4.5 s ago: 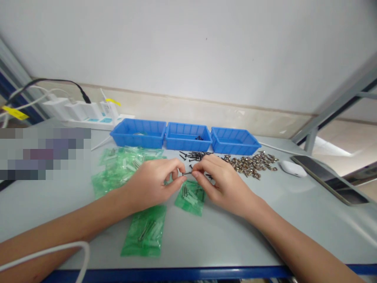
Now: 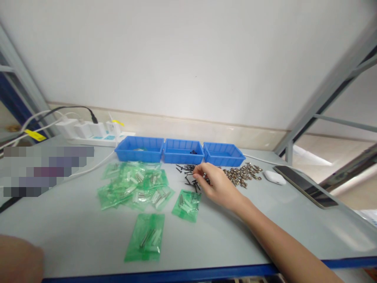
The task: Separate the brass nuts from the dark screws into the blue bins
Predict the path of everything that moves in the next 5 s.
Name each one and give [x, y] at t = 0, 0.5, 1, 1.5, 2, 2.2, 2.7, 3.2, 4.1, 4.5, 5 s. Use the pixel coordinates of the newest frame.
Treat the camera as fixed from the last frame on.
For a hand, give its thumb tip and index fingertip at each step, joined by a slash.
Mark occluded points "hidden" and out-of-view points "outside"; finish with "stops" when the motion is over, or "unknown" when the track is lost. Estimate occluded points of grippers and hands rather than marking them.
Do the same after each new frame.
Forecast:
dark screw: [195, 175] [194, 173] [192, 174] [188, 172] [180, 170] [179, 170] [183, 168] [181, 168] [180, 174] stops
right hand: [197, 176]/[195, 178] [196, 175]/[195, 178] [193, 176]/[193, 180] [190, 170]/[192, 178] [184, 169]/[184, 177] [184, 174]/[182, 178] [190, 166]/[187, 167] [187, 166]/[185, 165] [187, 176]/[183, 176] stops

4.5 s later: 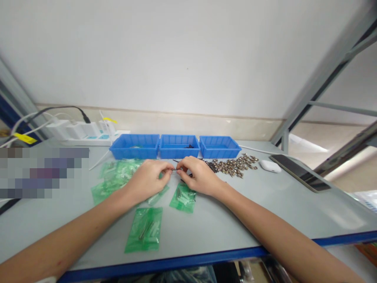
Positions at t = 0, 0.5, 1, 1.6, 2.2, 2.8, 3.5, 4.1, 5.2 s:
right hand: [180, 172]/[178, 172] [181, 171]/[178, 171] [180, 172]/[177, 170] [181, 170]/[179, 171] [182, 170]/[178, 170] [179, 174]/[176, 168] [178, 169]/[178, 173] [185, 164]/[182, 166] [180, 168]/[179, 166]

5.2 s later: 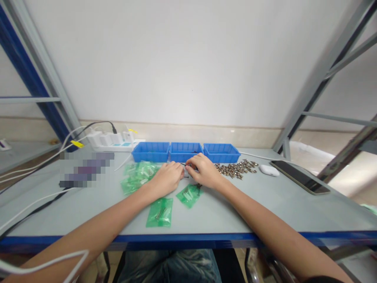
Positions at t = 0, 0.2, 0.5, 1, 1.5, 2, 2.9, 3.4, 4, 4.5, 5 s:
dark screw: [185, 166] [182, 171] [183, 168] [183, 168] [184, 165] [184, 166] [199, 150] hidden hidden hidden hidden
dark screw: hidden hidden hidden hidden hidden hidden [186, 178] [182, 165] [184, 166] [186, 162] [198, 148]
left hand: [183, 174]/[181, 175] [178, 171]/[178, 173] [180, 170]/[180, 172] [180, 168]/[180, 171] [180, 168]/[180, 169] [182, 170]/[181, 171] [184, 176]/[186, 177] [180, 167]/[180, 171] [182, 170]/[182, 170] [186, 160]/[186, 165] [183, 170]/[189, 170]
right hand: [187, 167]/[187, 167] [184, 177]/[183, 174] [186, 170]/[185, 171] [186, 170]/[184, 169] [187, 170]/[184, 165] [187, 169]/[186, 169] [200, 150]/[202, 151] [187, 170]/[185, 164] [185, 166]/[188, 168] [191, 164]/[188, 163] [200, 147]/[202, 149]

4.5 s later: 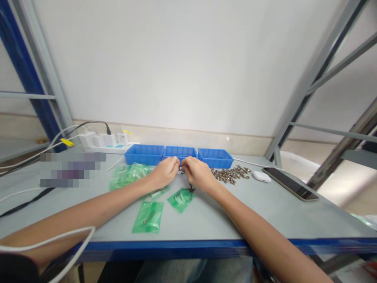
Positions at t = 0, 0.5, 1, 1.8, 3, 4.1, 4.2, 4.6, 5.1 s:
dark screw: [180, 165] [193, 152] hidden hidden hidden hidden hidden hidden hidden
dark screw: hidden hidden [180, 172] [179, 169] [187, 161] hidden hidden hidden hidden
dark screw: hidden hidden hidden hidden hidden [175, 176] [176, 174] [178, 168] [178, 168]
left hand: [180, 163]/[180, 168] [177, 173]/[183, 174] [178, 176]/[178, 177] [177, 170]/[178, 172] [178, 178]/[182, 177] [172, 173]/[172, 175] [174, 172]/[173, 175] [176, 172]/[177, 172] [176, 170]/[174, 175]
right hand: [185, 167]/[183, 166] [195, 151]/[197, 153] [183, 166]/[184, 166] [180, 168]/[181, 170] [191, 161]/[188, 163] [182, 175]/[179, 172] [180, 177]/[179, 172] [181, 170]/[181, 171] [182, 171]/[178, 169]

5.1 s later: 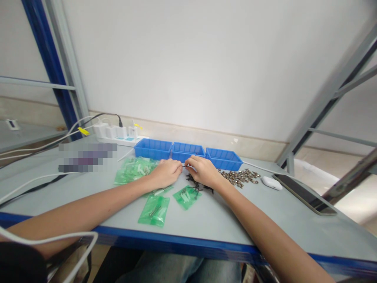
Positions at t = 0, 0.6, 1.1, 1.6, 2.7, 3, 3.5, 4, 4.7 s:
dark screw: [184, 165] [205, 153] [205, 155] hidden hidden hidden hidden hidden hidden
dark screw: hidden hidden hidden [181, 171] [183, 166] [183, 165] [184, 164] [201, 156] hidden
left hand: [182, 167]/[180, 172] [186, 179]/[192, 174] [183, 174]/[183, 173] [179, 169]/[178, 171] [182, 168]/[181, 167] [181, 166]/[181, 167] [181, 165]/[180, 166] [185, 176]/[189, 176] [180, 171]/[179, 174]
right hand: [188, 168]/[185, 166] [205, 153]/[206, 156] [205, 155]/[206, 156] [187, 167]/[187, 163] [186, 168]/[186, 169] [185, 168]/[185, 169] [188, 166]/[187, 166] [202, 155]/[204, 156] [199, 156]/[201, 155]

